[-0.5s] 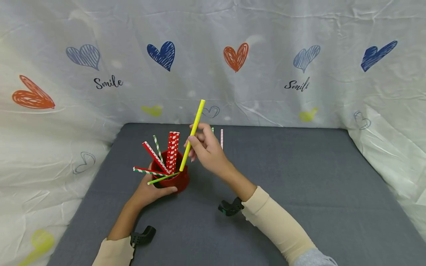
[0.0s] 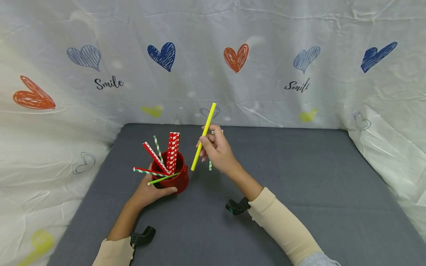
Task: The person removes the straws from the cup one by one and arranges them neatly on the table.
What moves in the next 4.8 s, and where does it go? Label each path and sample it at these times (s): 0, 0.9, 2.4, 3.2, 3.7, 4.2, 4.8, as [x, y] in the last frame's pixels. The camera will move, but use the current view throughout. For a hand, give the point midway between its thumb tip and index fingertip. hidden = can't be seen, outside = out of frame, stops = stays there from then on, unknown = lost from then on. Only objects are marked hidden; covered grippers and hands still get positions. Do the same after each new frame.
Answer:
yellow straw: [204, 137] [218, 137] [230, 144] [231, 149] stops
right hand: [200, 134] [216, 132] [227, 142] [229, 149] stops

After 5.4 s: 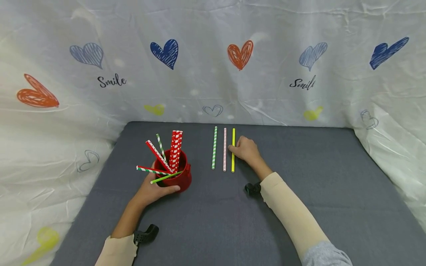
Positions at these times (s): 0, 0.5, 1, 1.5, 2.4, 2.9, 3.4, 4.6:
red straw with white hearts: [178, 151] [178, 151] [178, 151] [178, 151] [178, 151] [178, 151] [178, 151] [185, 157]
right hand: [232, 148] [226, 145] [213, 147] [197, 153] [176, 152] [172, 151] [171, 151] [177, 157]

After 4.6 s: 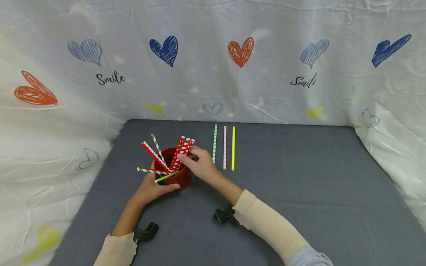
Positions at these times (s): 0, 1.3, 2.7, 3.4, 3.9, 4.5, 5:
red straw with white hearts: [184, 155] [184, 166] [184, 169] [184, 168] [188, 164] [193, 162] [200, 157]
red straw with small white stars: [177, 153] [175, 164] [175, 166] [176, 169] stops
red straw with large white pattern: [181, 154] [180, 165] [179, 168] stops
right hand: [177, 155] [178, 168] [178, 170] [180, 169] [183, 167] [188, 165] [195, 160]

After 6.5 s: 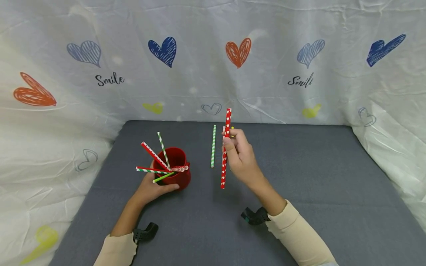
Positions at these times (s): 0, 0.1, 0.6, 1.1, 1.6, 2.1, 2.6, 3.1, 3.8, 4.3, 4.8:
red straw with white hearts: [226, 149] [227, 149] [234, 149] [241, 148] [246, 148] [243, 150] stops
right hand: [221, 138] [223, 138] [231, 138] [239, 136] [244, 138] [241, 143] [240, 142] [240, 143] [239, 143] [240, 144] [239, 151]

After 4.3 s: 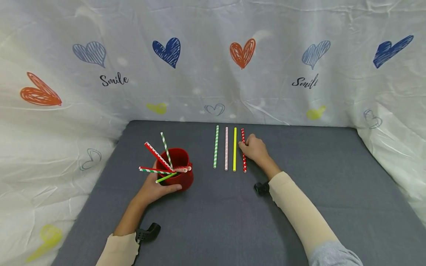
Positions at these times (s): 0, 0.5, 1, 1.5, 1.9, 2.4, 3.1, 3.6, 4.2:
red straw with large white pattern: [184, 169] [184, 169] [184, 169] [184, 169] [184, 169] [183, 169] [177, 171] stops
right hand: [243, 145] [242, 152] [238, 165] [212, 179] [192, 176] [178, 175] stops

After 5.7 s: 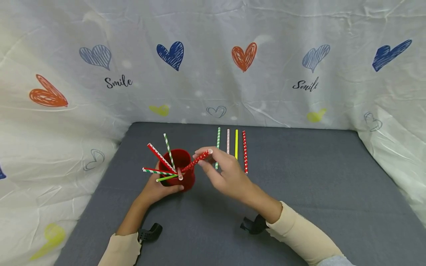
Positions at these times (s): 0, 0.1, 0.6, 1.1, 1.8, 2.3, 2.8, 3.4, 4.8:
red straw with small white stars: [196, 161] [198, 160] [209, 154] [220, 154] [239, 147] [252, 148] [259, 146] [264, 148] [254, 153]
right hand: [195, 161] [198, 157] [211, 148] [220, 141] [240, 128] [250, 129] [256, 128] [259, 133] [253, 144]

